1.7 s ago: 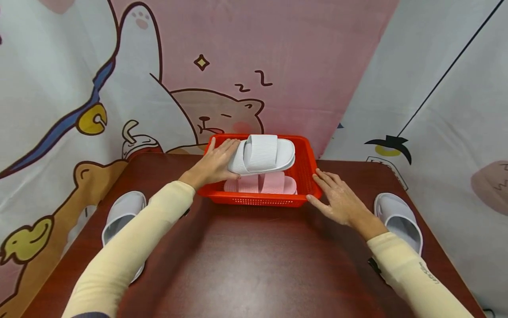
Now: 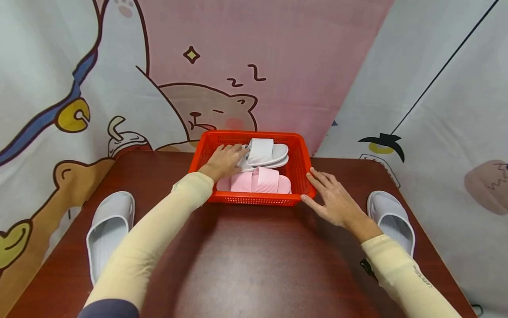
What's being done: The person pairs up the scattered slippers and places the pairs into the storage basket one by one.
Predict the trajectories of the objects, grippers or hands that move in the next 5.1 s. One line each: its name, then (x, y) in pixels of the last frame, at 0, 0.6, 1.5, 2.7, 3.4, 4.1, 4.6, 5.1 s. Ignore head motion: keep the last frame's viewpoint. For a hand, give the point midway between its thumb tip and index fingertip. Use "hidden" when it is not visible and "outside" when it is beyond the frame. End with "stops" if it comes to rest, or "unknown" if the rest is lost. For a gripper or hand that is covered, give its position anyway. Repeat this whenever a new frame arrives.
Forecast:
pair of white slippers: (259, 155) (258, 154) (252, 158) stops
left hand: (250, 160) (249, 163) (249, 168) (241, 165) (236, 181) (226, 198) (201, 202) (179, 207)

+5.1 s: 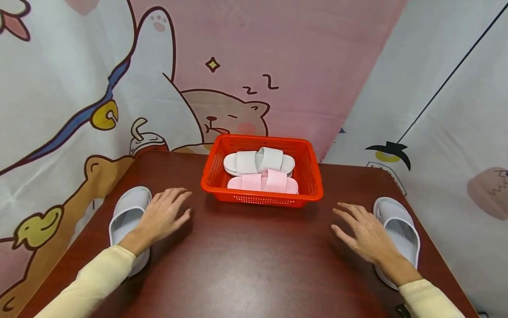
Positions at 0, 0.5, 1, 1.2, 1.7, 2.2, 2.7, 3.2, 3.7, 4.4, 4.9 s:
light gray slipper: (128, 223) (128, 223) (134, 232) (134, 232) (142, 229) (159, 225) (158, 222) (159, 224) (161, 223) (168, 215) (169, 218)
light gray slipper: (398, 238) (398, 238) (394, 244) (394, 243) (387, 241) (375, 237) (378, 236) (375, 239) (372, 237) (361, 233) (357, 231)
left hand: (195, 201) (168, 197) (151, 202) (151, 205) (154, 202) (158, 199) (146, 207) (151, 213) (151, 215) stops
right hand: (340, 221) (372, 213) (393, 211) (393, 214) (389, 213) (384, 211) (400, 229) (393, 233) (391, 234) (383, 234) (377, 232)

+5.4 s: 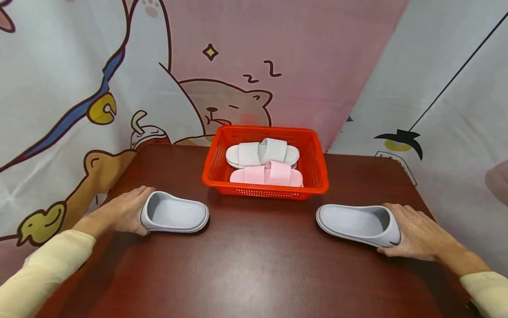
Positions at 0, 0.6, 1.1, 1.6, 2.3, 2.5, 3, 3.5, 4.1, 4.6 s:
light gray slipper: (171, 213) (180, 215) (186, 216) (193, 221) (204, 223) (209, 223) (217, 222) (226, 222) (232, 223) (238, 227)
light gray slipper: (362, 224) (351, 228) (345, 228) (341, 232) (331, 231) (328, 230) (326, 227) (318, 225) (312, 226) (307, 230)
left hand: (159, 214) (167, 216) (172, 217) (178, 221) (189, 223) (194, 223) (202, 222) (212, 221) (218, 223) (224, 227)
right hand: (385, 229) (375, 233) (370, 233) (365, 236) (355, 234) (353, 233) (352, 229) (342, 228) (336, 228) (331, 232)

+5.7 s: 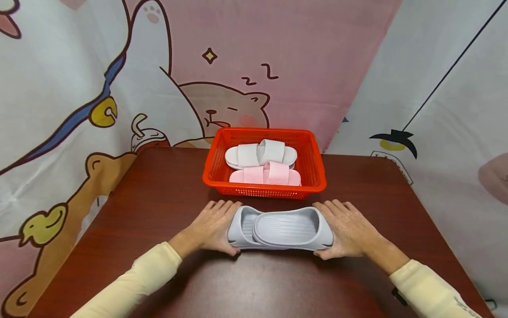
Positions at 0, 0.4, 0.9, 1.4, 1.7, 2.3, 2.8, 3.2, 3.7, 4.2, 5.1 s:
light gray slipper: (247, 229) (245, 231) (246, 233) (247, 233) stops
light gray slipper: (296, 229) (291, 228) (287, 229) (284, 229) (283, 230) (281, 231) (280, 229) (279, 230) (276, 232) stops
left hand: (246, 228) (249, 229) (251, 230) (254, 230) (256, 230) (260, 231) (260, 231) (262, 233) (263, 235) (264, 237) (260, 232)
right hand: (319, 230) (315, 229) (310, 229) (307, 230) (306, 229) (302, 231) (299, 231) (296, 232) (291, 234) (288, 235) (283, 229)

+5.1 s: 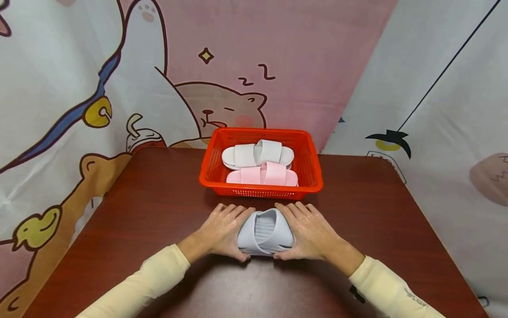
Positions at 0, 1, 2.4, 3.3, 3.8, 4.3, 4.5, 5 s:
light gray slipper: (248, 235) (248, 236) (245, 240) (236, 231) (233, 218) (236, 205) (236, 199) (234, 187)
light gray slipper: (271, 231) (282, 232) (281, 235) (275, 225) (274, 212) (277, 198) (276, 192) (272, 180)
left hand: (258, 233) (257, 234) (254, 237) (246, 228) (245, 214) (246, 202) (246, 196) (246, 186)
right hand: (280, 229) (292, 196) (319, 177) stops

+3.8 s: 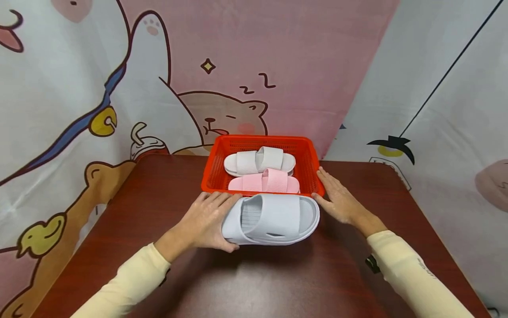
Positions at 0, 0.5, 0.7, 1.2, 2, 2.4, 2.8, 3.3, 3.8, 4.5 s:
light gray slipper: (234, 224) (237, 211) (237, 205) (236, 193) (239, 179) (241, 173) (245, 170) (247, 164) (251, 159) (253, 150)
light gray slipper: (275, 218) (278, 204) (277, 198) (273, 186) (272, 168) (273, 162) (276, 160) (275, 154) (278, 150) (275, 139)
left hand: (246, 221) (247, 208) (247, 203) (247, 193) (248, 176) (251, 169) (254, 167) (254, 162) (258, 157) (257, 154)

